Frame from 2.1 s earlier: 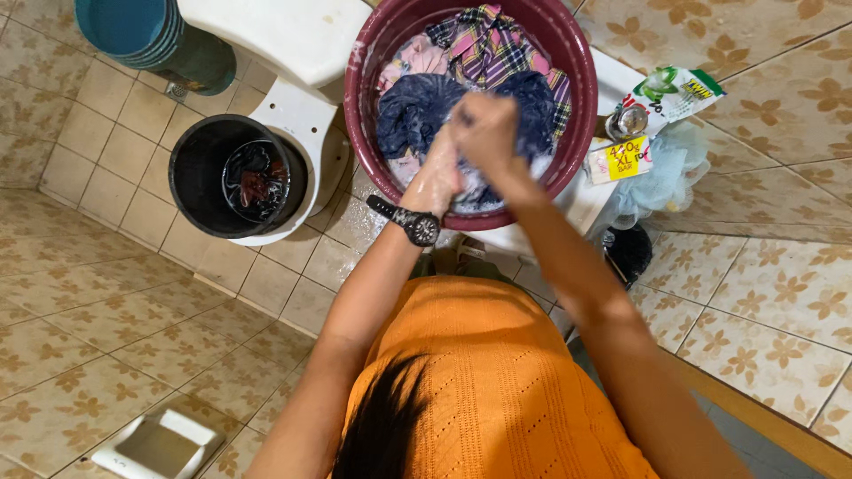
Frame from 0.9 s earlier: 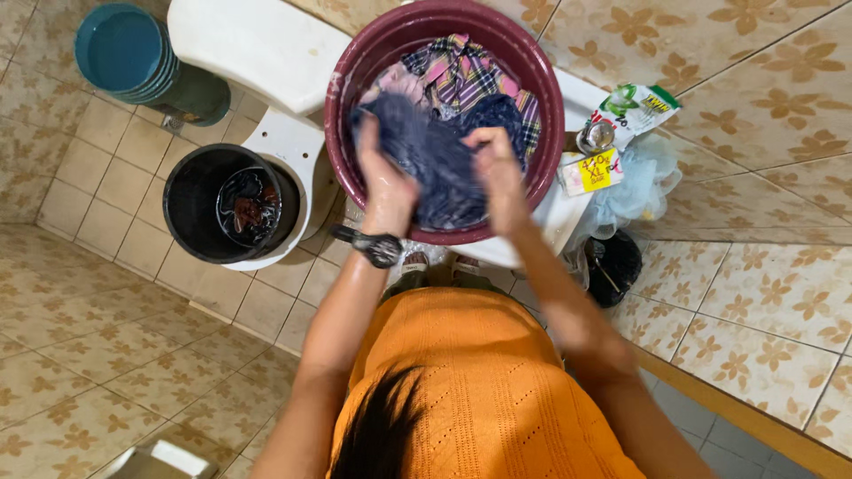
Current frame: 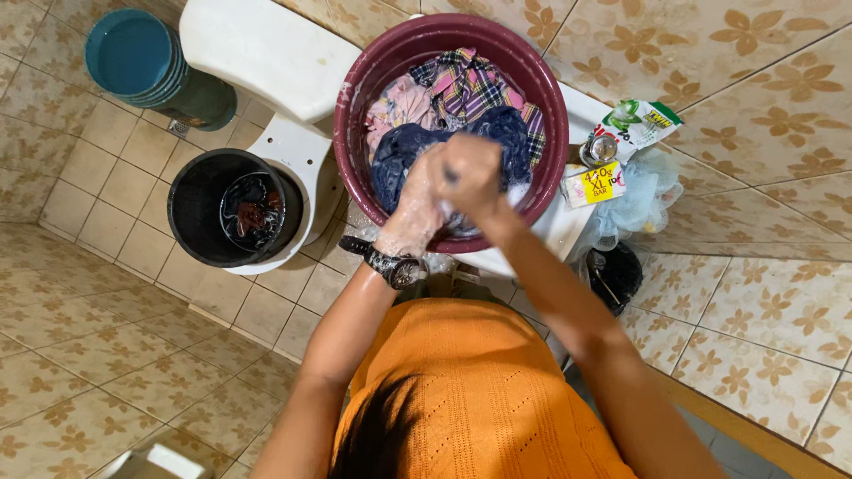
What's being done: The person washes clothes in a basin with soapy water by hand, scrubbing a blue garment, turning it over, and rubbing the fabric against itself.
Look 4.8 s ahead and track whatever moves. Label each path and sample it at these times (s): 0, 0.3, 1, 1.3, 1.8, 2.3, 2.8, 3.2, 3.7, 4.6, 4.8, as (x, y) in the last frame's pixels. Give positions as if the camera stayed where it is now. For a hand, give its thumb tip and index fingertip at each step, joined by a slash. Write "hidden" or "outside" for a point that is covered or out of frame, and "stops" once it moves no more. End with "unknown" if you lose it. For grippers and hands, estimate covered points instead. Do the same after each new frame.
dark blue garment: (446, 160) (453, 156) (408, 135) (441, 153) (426, 152) (423, 159) (427, 136) (391, 126) (429, 158) (428, 169) (428, 149)
left hand: (440, 147)/(447, 151) (448, 153)/(466, 161) (273, 141)/(344, 107) (417, 140)/(437, 124) (439, 164)/(445, 146) (457, 141)/(471, 138) (338, 125)/(351, 120) (268, 111)/(315, 93) (446, 144)/(469, 144) (435, 168)/(455, 167) (300, 138)/(355, 117)
right hand: (433, 154)/(441, 169) (432, 186)/(436, 192) (479, 166)/(479, 161) (402, 198)/(405, 175) (415, 190)/(422, 191) (433, 170)/(446, 188) (493, 53)/(505, 78) (486, 147)/(488, 137) (469, 122)/(464, 121) (499, 130)/(505, 157) (561, 62)/(575, 110)

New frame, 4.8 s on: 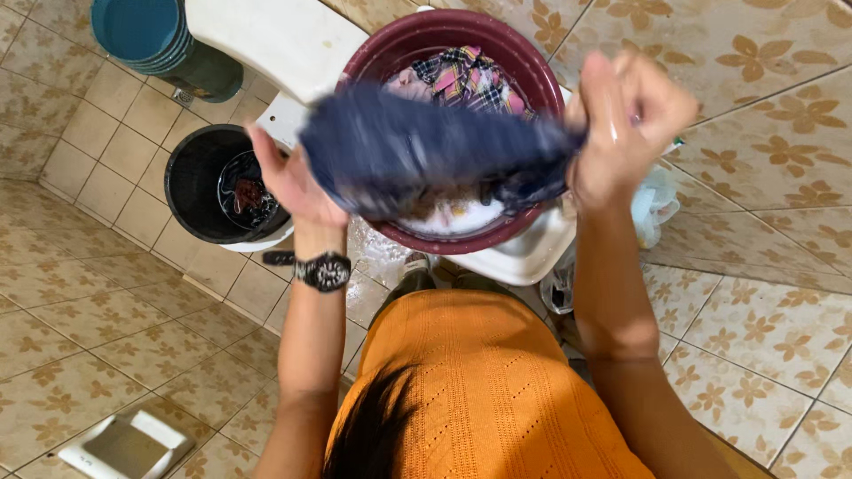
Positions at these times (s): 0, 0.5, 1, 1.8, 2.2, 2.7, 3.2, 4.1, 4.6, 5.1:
dark blue garment: (433, 149) (393, 142) (444, 160) (451, 157) (451, 142) (422, 124) (436, 138) (435, 145) (417, 124) (446, 143)
left hand: (301, 124)/(361, 107) (337, 158)/(355, 113) (442, 120)/(453, 122) (453, 141)/(455, 140) (369, 125)/(395, 114) (378, 120)/(381, 92) (443, 129)/(457, 124) (397, 139)/(407, 117) (355, 98)/(364, 87) (439, 122)/(449, 114)
right hand: (578, 73)/(588, 124) (493, 165)/(491, 137) (429, 136)/(435, 139) (404, 192)/(413, 204) (560, 91)/(552, 114) (498, 163)/(507, 133) (419, 139)/(430, 143) (509, 95)/(536, 59) (442, 164)/(449, 129) (416, 150)/(423, 152)

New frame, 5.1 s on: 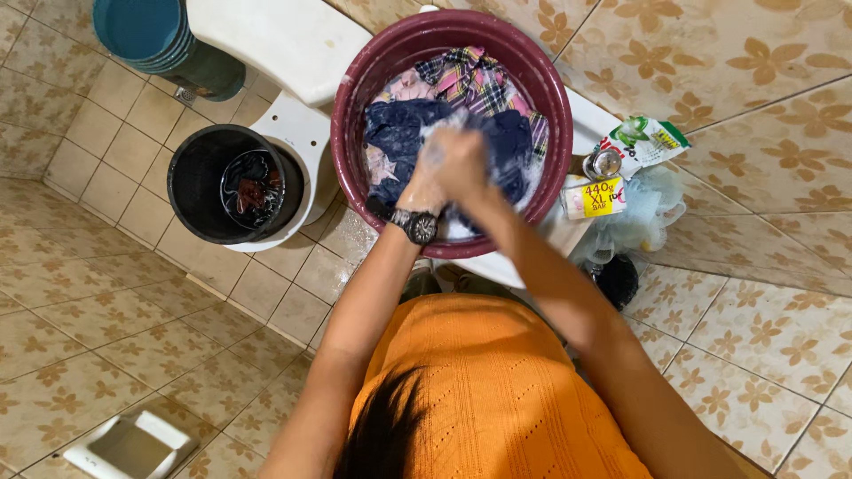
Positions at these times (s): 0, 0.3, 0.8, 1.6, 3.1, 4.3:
dark blue garment: (450, 149) (448, 147) (441, 161) (416, 134) (411, 143) (443, 169)
left hand: (443, 128)/(452, 119) (447, 134)/(452, 125) (458, 150)/(468, 142) (338, 113)/(360, 110) (333, 108)/(350, 96) (388, 142)/(391, 124)
right hand: (420, 157)/(427, 159) (432, 137)/(440, 146) (456, 130)/(458, 135) (508, 156)/(508, 122) (516, 147)/(505, 120) (487, 164)/(483, 150)

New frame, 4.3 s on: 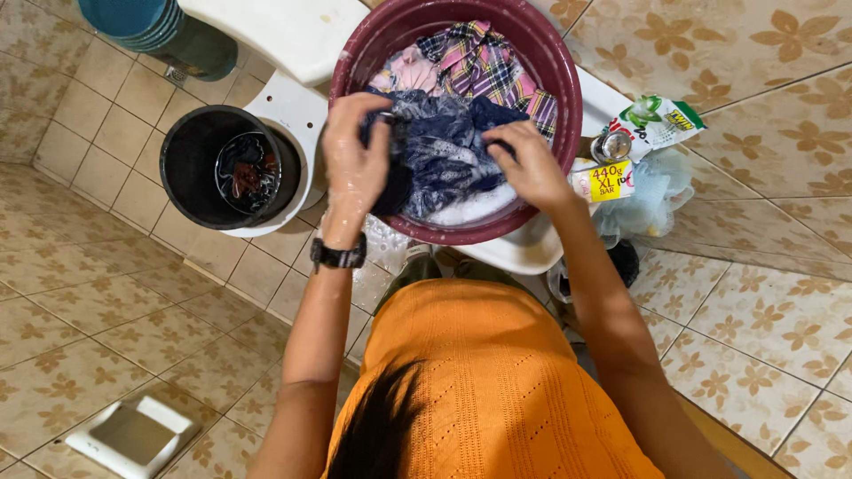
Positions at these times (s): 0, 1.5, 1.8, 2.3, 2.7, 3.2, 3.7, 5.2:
dark blue garment: (442, 153) (423, 142) (404, 144) (429, 138) (424, 151) (423, 160) (464, 163) (455, 168)
left hand: (385, 125)/(388, 106) (446, 115)/(452, 100) (443, 115)/(459, 119) (469, 150)/(480, 152) (273, 129)/(291, 146) (456, 109)/(471, 108) (422, 120)/(415, 111) (461, 186)/(474, 120)
right hand: (487, 148)/(482, 133) (408, 184)/(405, 176) (427, 149)/(428, 154) (491, 63)/(506, 105) (544, 71)/(540, 99) (434, 127)/(440, 129) (504, 87)/(509, 107) (492, 145)/(486, 132)

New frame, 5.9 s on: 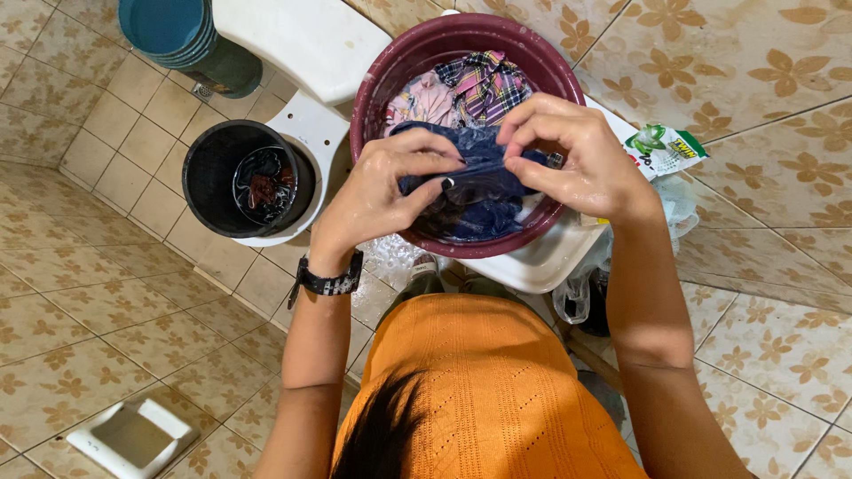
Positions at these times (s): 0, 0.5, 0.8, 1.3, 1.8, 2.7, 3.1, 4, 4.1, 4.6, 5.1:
dark blue garment: (466, 180) (465, 179) (444, 176) (453, 166) (452, 168) (503, 176) (449, 173) (459, 177) (465, 174) (530, 161) (464, 161)
left hand: (438, 188)/(458, 167) (456, 160)/(452, 169) (362, 164)/(362, 178) (454, 121)/(462, 127) (464, 135)/(461, 159) (440, 136)/(431, 151) (464, 131)/(475, 142) (513, 178)/(506, 163) (520, 203)/(521, 174) (460, 169)/(429, 141) (497, 180)/(501, 170)
right hand: (511, 167)/(510, 157) (501, 182)/(498, 174) (527, 197)/(522, 187) (412, 181)/(410, 178) (425, 185)/(435, 190) (644, 85)/(591, 104) (430, 151)/(446, 151) (519, 178)/(516, 157) (531, 188)/(530, 164) (680, 130)/(665, 130) (577, 67)/(553, 84)

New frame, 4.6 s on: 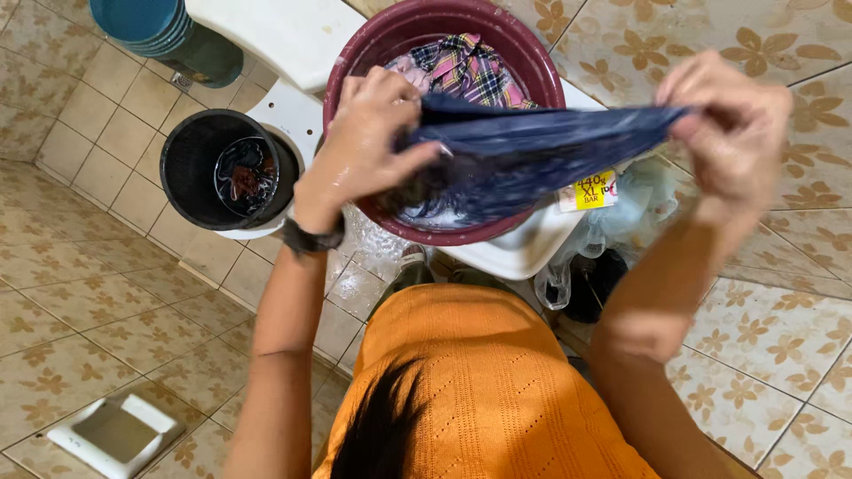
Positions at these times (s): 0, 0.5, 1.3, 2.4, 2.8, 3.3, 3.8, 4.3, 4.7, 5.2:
dark blue garment: (513, 153) (448, 154) (440, 159) (434, 154) (433, 155) (464, 131) (401, 102) (425, 138) (428, 139) (422, 122)
left hand: (443, 162)/(412, 135) (482, 174)/(486, 163) (447, 116)/(454, 123) (408, 120)/(416, 117) (447, 120)/(454, 116) (487, 176)/(487, 127) (367, 90)/(375, 64) (437, 136)/(448, 136) (449, 135)/(456, 119) (272, 107)/(386, 78)
right hand: (659, 119)/(645, 119) (556, 56)/(533, 74) (430, 121)/(439, 141) (433, 153)/(441, 122) (420, 131)/(422, 136) (480, 74)/(498, 81) (494, 145)/(488, 125) (412, 139)/(414, 148) (419, 169)/(422, 180) (471, 177)/(488, 124)

